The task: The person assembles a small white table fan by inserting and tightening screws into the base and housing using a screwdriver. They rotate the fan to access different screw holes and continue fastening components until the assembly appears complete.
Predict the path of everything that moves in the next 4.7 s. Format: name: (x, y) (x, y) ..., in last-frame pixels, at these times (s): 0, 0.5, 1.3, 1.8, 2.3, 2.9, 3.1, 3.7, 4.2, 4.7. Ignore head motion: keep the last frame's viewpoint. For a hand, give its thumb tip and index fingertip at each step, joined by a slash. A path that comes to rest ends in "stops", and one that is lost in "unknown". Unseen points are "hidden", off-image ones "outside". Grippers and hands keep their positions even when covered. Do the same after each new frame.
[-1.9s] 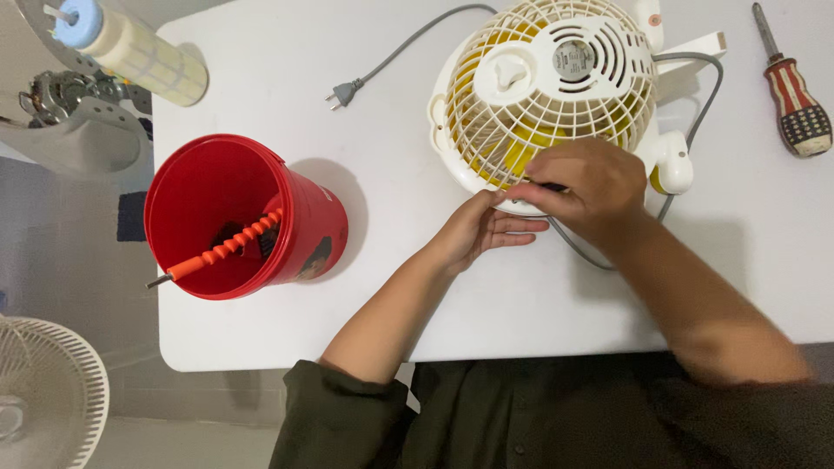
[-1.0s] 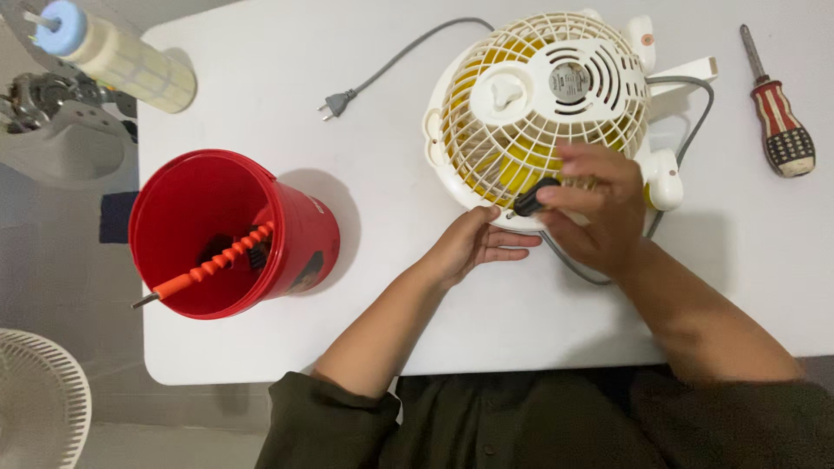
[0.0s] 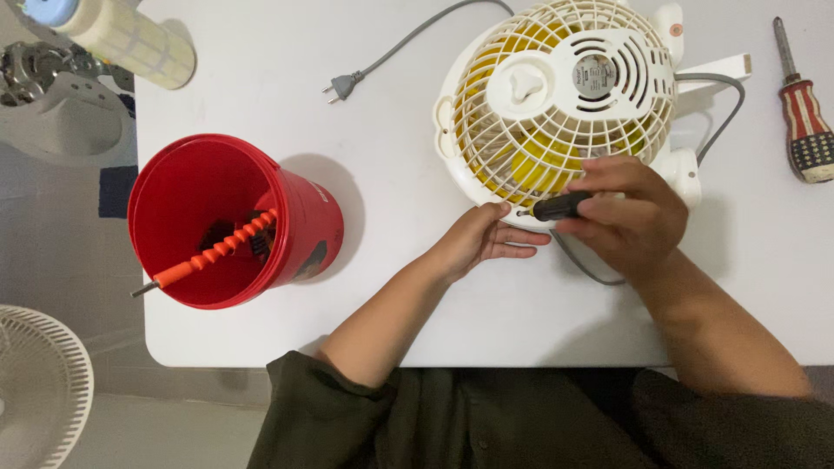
small black-handled screwdriver: (559, 207) (549, 215) (544, 218) (548, 214) (545, 213) (542, 212) (545, 214) (548, 208) (544, 210) (543, 214)
right hand: (554, 221)/(591, 198) (544, 233)/(573, 212) (529, 231)/(559, 210) (544, 235)/(574, 208) (548, 223)/(573, 208) (546, 218)/(568, 211) (533, 226)/(570, 208) (552, 218)/(576, 205) (553, 221)/(574, 210) (550, 223)/(572, 210)

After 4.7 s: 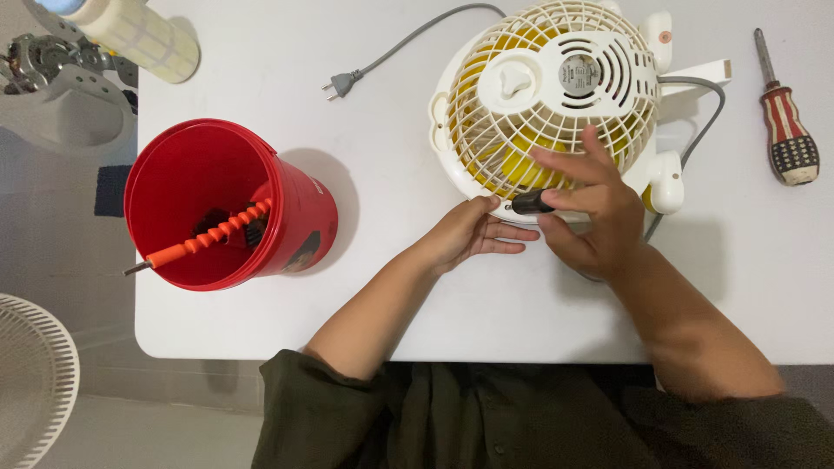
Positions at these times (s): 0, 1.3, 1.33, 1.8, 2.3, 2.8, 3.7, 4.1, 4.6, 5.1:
right hand: (538, 212)/(558, 198) (538, 202)/(517, 185) (541, 202)/(521, 186) (521, 218)/(559, 194) (535, 212)/(507, 200) (526, 219)/(508, 198) (539, 203)/(523, 198) (515, 194)/(528, 200) (532, 202)/(523, 187) (516, 193)/(524, 192)

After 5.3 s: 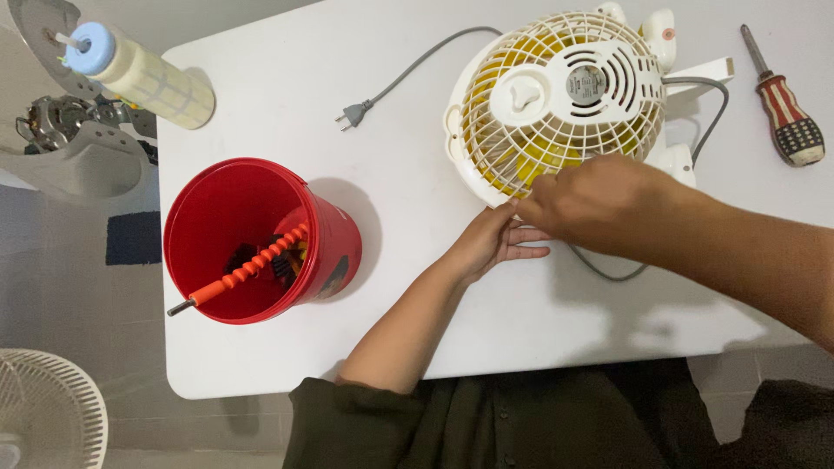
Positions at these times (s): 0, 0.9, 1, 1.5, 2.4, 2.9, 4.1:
right hand: (537, 204)/(551, 201) (546, 202)/(543, 189) (550, 202)/(543, 187) (561, 211)/(552, 201) (560, 208)/(550, 202) (555, 215)/(552, 208) (563, 207)/(552, 193)

